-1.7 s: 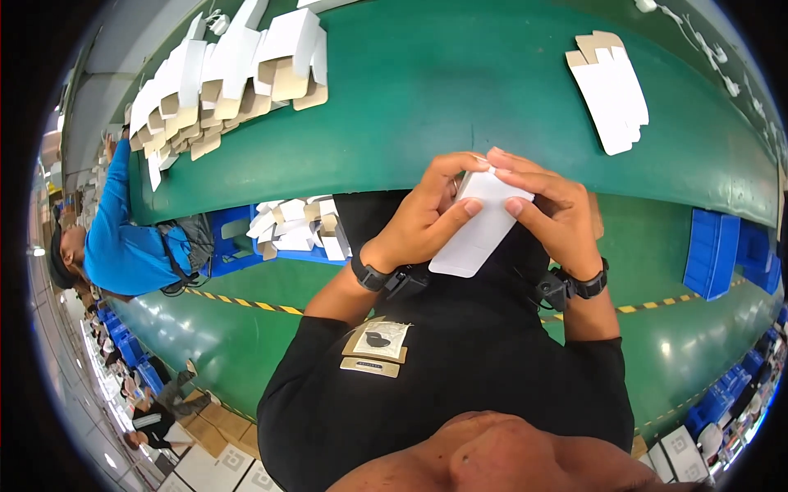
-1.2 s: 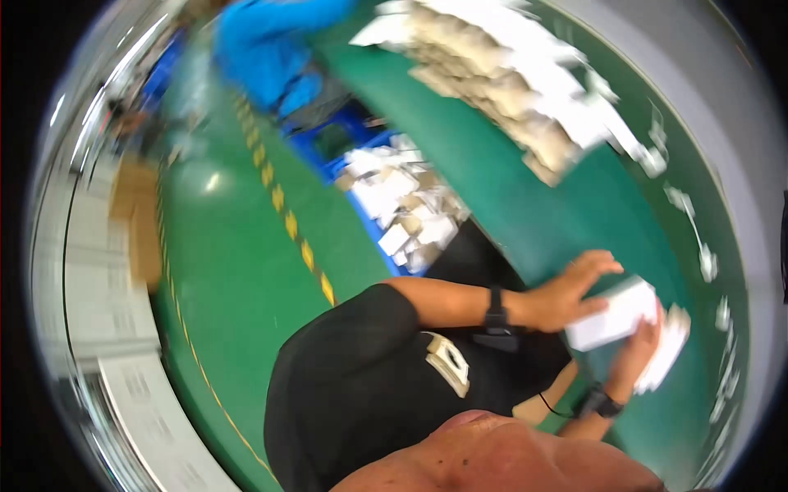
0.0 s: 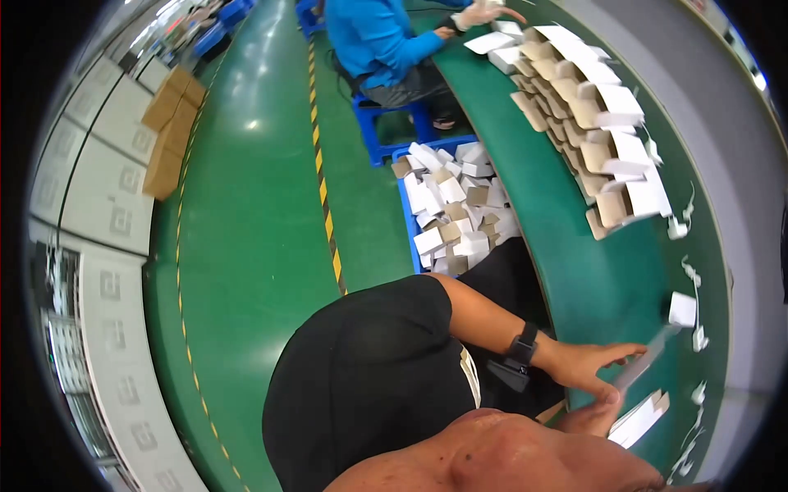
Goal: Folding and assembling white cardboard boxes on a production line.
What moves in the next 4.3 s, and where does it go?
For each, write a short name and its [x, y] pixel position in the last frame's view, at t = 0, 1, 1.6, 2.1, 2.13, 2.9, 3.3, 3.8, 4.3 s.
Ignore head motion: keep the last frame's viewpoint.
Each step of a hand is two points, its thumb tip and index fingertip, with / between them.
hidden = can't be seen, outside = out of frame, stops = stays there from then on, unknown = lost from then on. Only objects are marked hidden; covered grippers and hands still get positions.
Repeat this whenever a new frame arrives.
white cardboard box: [640, 364] [588, 369] [571, 374] [558, 361] [555, 366] [545, 373] [535, 376] [549, 360] [686, 281]
left hand: [613, 392]/[642, 349] [585, 383]/[627, 331] [591, 369]/[611, 343] [555, 375]/[598, 341] [554, 371]/[594, 342] [557, 376]/[594, 349] [546, 375]/[581, 358] [564, 361]/[587, 346] [590, 346]/[599, 334]
right hand: [618, 398]/[626, 388] [616, 384]/[628, 368] [620, 381]/[618, 363] [592, 369]/[596, 360] [589, 367]/[592, 359] [588, 383]/[591, 367] [576, 384]/[584, 368] [574, 373]/[589, 352] [699, 310]/[706, 306]

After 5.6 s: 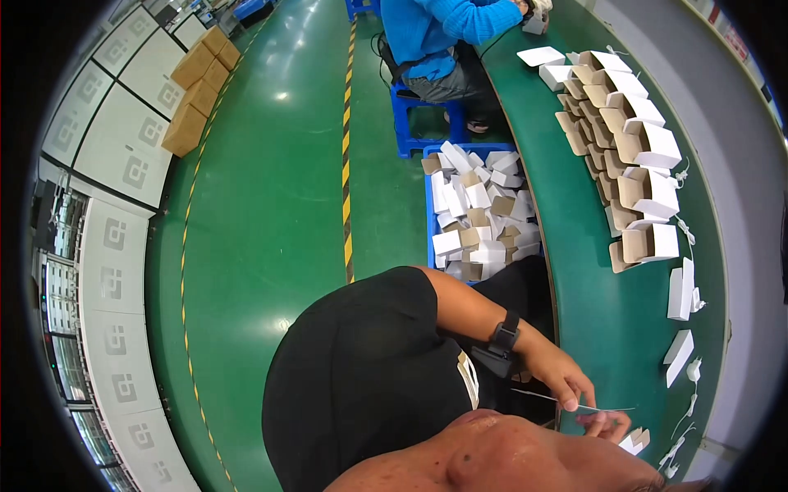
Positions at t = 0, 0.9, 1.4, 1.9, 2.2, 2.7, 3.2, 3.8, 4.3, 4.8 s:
white cardboard box: [678, 357] [678, 357] [678, 357] [678, 357] [678, 357] [678, 357] [678, 357] [686, 356] [702, 353] [702, 353]
white cardboard box: [576, 405] [576, 408] [585, 385] [582, 421] [580, 417] [594, 391] [677, 308] [696, 273] stops
white cardboard box: hidden hidden hidden hidden hidden hidden [633, 453] [633, 453] [632, 460] [644, 415]
left hand: [576, 406]/[596, 402] [572, 417]/[613, 397] [572, 383]/[607, 355] unknown
right hand: [602, 415]/[615, 404] [617, 419]/[618, 399] [598, 408]/[601, 391] [576, 415]/[586, 411] [573, 414]/[587, 405] [598, 396]/[610, 383] [662, 330]/[677, 331] [667, 340]/[671, 340] [607, 452]/[617, 461] [585, 422]/[605, 412]

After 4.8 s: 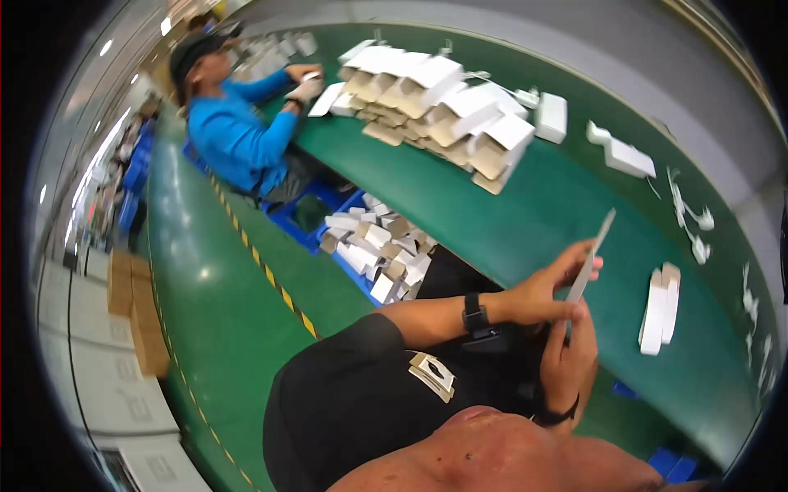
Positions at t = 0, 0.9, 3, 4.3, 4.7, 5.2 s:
white cardboard box: [587, 268] [537, 333] [602, 176] [602, 161] stops
white cardboard box: hidden hidden [663, 294] [537, 303] [534, 314] [536, 323]
left hand: [577, 313]/[589, 243] [556, 315]/[571, 301] [538, 263]/[547, 256] [517, 308]/[547, 282] [530, 295]/[543, 261] [531, 309]/[541, 265]
right hand: [572, 318]/[580, 294] [585, 329]/[581, 315] [629, 193]/[627, 187] [556, 314]/[563, 293] [560, 306]/[569, 287] [560, 309]/[556, 302]

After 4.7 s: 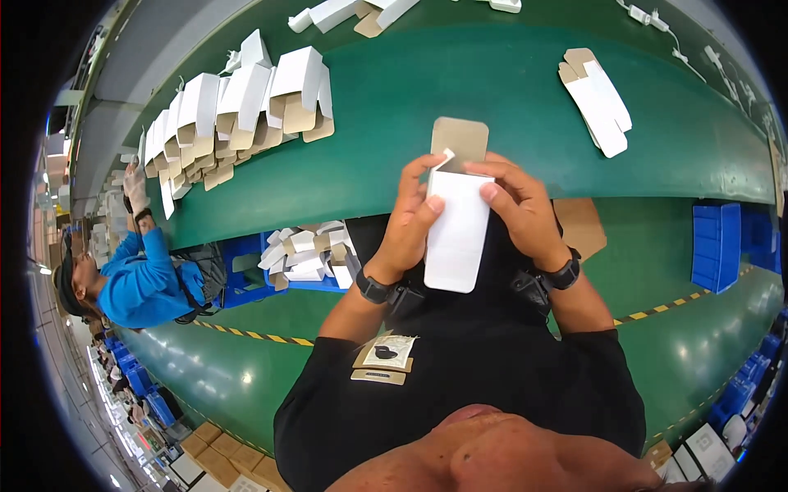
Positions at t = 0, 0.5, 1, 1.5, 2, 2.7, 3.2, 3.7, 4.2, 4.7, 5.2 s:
white cardboard box: [457, 221] [462, 232] [467, 242] [466, 235] [438, 193] [445, 197] [491, 173] [474, 182] [493, 207] [430, 269] [434, 248]
left hand: [441, 201]/[433, 152] [451, 217]/[429, 161] [462, 240]/[451, 180] [458, 229]/[455, 185] [440, 201]/[423, 155] [457, 236]/[432, 158] [439, 200]/[436, 152] [429, 226]/[433, 177] [446, 276]/[474, 202] [308, 278]/[388, 238] [280, 235]/[385, 192]
right hand: [483, 188]/[480, 159] [483, 194]/[474, 189] [480, 200]/[473, 191] [488, 199]/[477, 192] [470, 192]/[466, 166] [487, 183]/[483, 151] [514, 161]/[466, 159] [507, 151]/[470, 154] [540, 167]/[516, 134] [463, 214]/[451, 169] [465, 208]/[449, 171]

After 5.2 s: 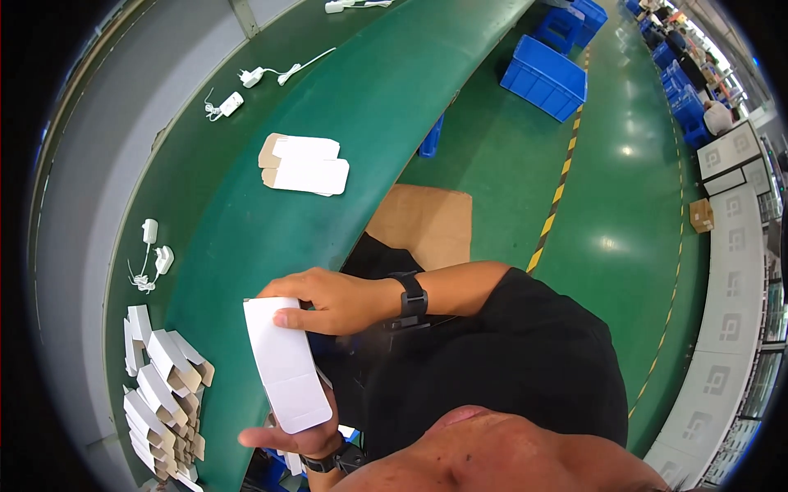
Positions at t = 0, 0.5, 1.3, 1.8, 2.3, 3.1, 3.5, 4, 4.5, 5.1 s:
white cardboard box: [286, 362] [291, 367] [298, 352] [301, 347] [307, 331] [216, 187] [173, 198] stops
white cardboard box: hidden hidden hidden hidden hidden hidden [332, 119] [329, 106] [279, 265] [339, 268]
left hand: [235, 429]/[263, 353] [234, 415]/[282, 338] [236, 385]/[289, 314] [235, 368]/[282, 302] [241, 347]/[286, 291] [279, 318]/[320, 272] [303, 306]/[330, 286] [321, 280]/[319, 252] [300, 282]/[270, 240] [325, 268]/[285, 241]
right hand: [280, 324]/[262, 311] [286, 319]/[260, 302] [289, 287]/[264, 277] [291, 276]/[267, 267] [293, 253]/[271, 246] [213, 173]/[212, 164] [363, 152]/[368, 121] [352, 138]/[354, 127] [340, 287]/[323, 269] [345, 225]/[330, 217]

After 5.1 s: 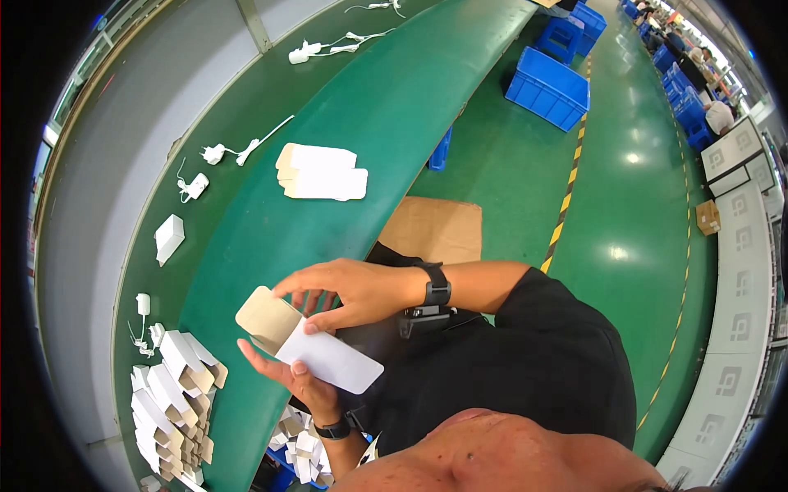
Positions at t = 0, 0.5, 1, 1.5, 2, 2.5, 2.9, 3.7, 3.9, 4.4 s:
white cardboard box: [314, 347] [328, 359] [316, 367] [288, 404] [191, 265] [192, 284] stops
white cardboard box: hidden hidden hidden hidden hidden [293, 189] [261, 352] [284, 398] [289, 394] [294, 390]
left hand: [296, 362]/[265, 323] [299, 360]/[265, 336] [309, 376]/[266, 355] [270, 374]/[259, 352] [267, 374]/[271, 356] [289, 358]/[308, 344] [275, 367]/[229, 346] [273, 402]/[252, 379] [272, 399]/[266, 374] [285, 396]/[259, 379]
right hand: [307, 328]/[295, 318] [308, 335]/[291, 330] [300, 346]/[288, 345] [282, 340]/[269, 334] [195, 221]/[187, 206] [306, 203]/[303, 190] [282, 346]/[275, 331] [281, 377]/[256, 353] [278, 373]/[258, 355] [286, 367]/[276, 361]

